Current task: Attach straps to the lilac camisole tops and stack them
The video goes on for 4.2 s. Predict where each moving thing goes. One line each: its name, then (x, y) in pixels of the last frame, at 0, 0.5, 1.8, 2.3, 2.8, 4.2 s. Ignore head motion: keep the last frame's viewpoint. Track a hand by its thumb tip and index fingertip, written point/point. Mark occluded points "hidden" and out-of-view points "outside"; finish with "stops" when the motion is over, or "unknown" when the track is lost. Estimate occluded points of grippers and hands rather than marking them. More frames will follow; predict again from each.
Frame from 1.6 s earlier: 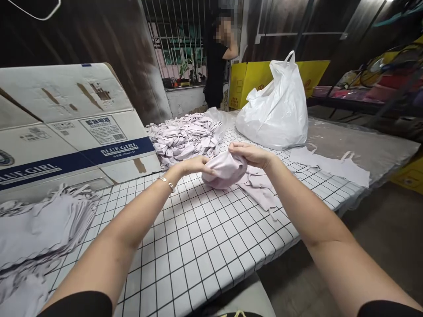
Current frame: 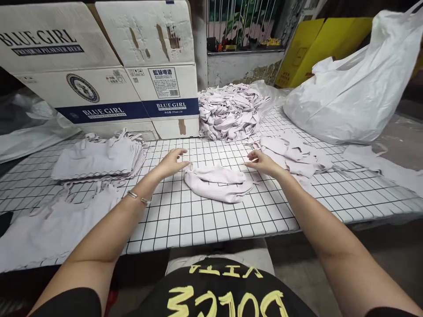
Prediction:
lilac camisole top: (218, 183) (220, 185) (219, 168) (214, 161) (217, 141) (208, 107)
left hand: (191, 162)/(190, 154) (211, 191)/(209, 188) (217, 162)/(206, 156) (193, 149)/(197, 148) (177, 137)/(178, 136) (162, 104)/(167, 115)
right hand: (245, 163)/(249, 157) (236, 196)/(240, 190) (224, 163)/(229, 158) (234, 154)/(231, 151) (254, 132)/(254, 128) (255, 104)/(254, 100)

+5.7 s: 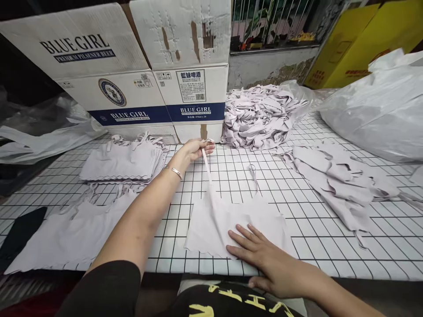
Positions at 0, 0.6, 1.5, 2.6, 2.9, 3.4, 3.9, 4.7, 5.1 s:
lilac camisole top: (235, 225) (237, 232) (233, 232) (231, 231) (231, 231) (230, 231) (233, 230) (236, 222) (229, 217)
left hand: (210, 145)/(211, 140) (224, 173)/(229, 175) (217, 216)/(213, 215) (219, 213)/(217, 217) (218, 213)/(218, 217) (218, 213)/(218, 217) (216, 222)/(207, 202) (241, 251)/(244, 233) (287, 277)/(297, 244)
right hand: (248, 279)/(228, 245) (226, 187)/(225, 186) (223, 201)/(228, 200) (221, 210)/(226, 211) (221, 208)/(226, 210) (219, 210)/(224, 211) (207, 179)/(212, 171) (281, 194)/(276, 190) (266, 182)/(272, 180)

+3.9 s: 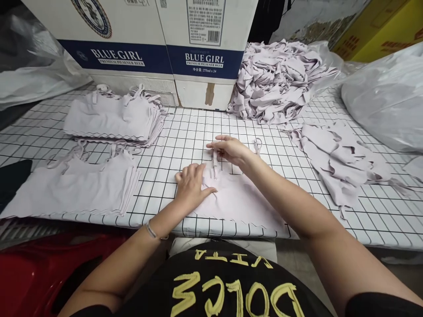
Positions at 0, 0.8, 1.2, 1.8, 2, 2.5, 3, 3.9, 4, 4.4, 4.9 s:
lilac camisole top: (233, 197) (238, 190) (230, 185) (245, 194) (245, 195) (240, 191) (240, 188) (236, 191) stops
left hand: (216, 189)/(209, 170) (240, 214)/(243, 200) (277, 236)/(290, 213) (285, 165)/(302, 180) (289, 168)/(300, 168) (279, 160)/(283, 153) (264, 163)/(260, 167) (257, 185)/(252, 187) stops
right hand: (211, 147)/(217, 139) (286, 168)/(281, 165) (271, 155)/(278, 154) (309, 194)/(322, 197) (320, 189)/(311, 186) (290, 203)/(284, 201) (301, 181)/(296, 173) (261, 180)/(267, 177) (260, 182)/(264, 179) stops

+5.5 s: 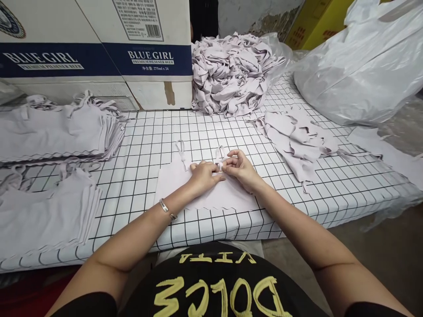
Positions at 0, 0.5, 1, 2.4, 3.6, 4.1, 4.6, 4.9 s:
lilac camisole top: (206, 188) (193, 197) outside hidden outside stops
lilac camisole top: hidden hidden hidden (301, 137) (252, 171) (231, 135) (281, 140) (269, 167)
left hand: (226, 178)/(220, 175) (151, 187)/(143, 194) outside (173, 130)/(180, 124) (230, 131)/(230, 127) (175, 136)/(171, 134) (222, 137)/(237, 143) (179, 173)/(181, 175)
right hand: (223, 166)/(231, 157) (244, 179)/(252, 181) (19, 111)/(15, 110) (267, 146)/(267, 141) (251, 111)/(244, 115) (247, 75)/(240, 88) (323, 58)/(306, 79) (310, 108)/(309, 113)

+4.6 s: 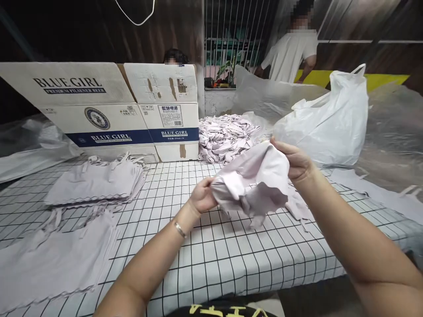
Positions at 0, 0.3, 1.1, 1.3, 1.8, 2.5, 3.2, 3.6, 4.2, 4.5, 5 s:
lilac camisole top: (252, 180) (246, 196) (213, 196) (213, 194) (214, 196) (231, 189) (229, 178) (205, 166) (212, 164) (211, 204) (207, 211)
left hand: (220, 180)/(232, 184) (194, 203)/(194, 205) (200, 179)/(194, 173) (222, 204)/(213, 188) (217, 200)/(211, 198) (203, 168)/(201, 174) (209, 173)/(212, 172) unknown
right hand: (264, 141)/(261, 148) (270, 161)/(273, 163) (228, 168)/(232, 171) (223, 168)/(228, 166) (233, 193)/(235, 192) (244, 170)/(243, 164) (260, 159)/(255, 154) (254, 157)/(254, 155) (244, 168)/(246, 165) (250, 208)/(248, 204) (239, 219)/(236, 215)

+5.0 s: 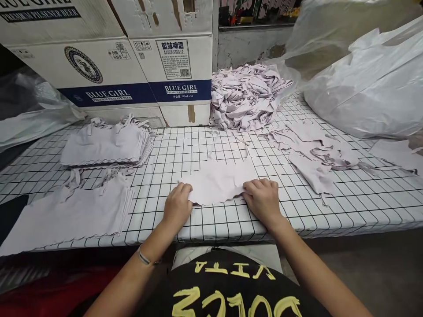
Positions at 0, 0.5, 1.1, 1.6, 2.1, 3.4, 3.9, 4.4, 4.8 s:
lilac camisole top: (219, 180) (234, 181) (233, 194) (233, 197) (234, 195) (230, 195) (227, 196) (222, 195) (223, 194)
left hand: (182, 199)/(190, 194) (189, 200)/(196, 197) (210, 162)/(203, 162) (210, 145)/(212, 142) (207, 130)/(208, 132) (212, 148)/(220, 149) (206, 151)/(212, 144) (211, 166)/(212, 169) (213, 178)/(209, 178)
right hand: (252, 189)/(250, 186) (281, 197)/(275, 194) (207, 216)/(199, 193) unknown

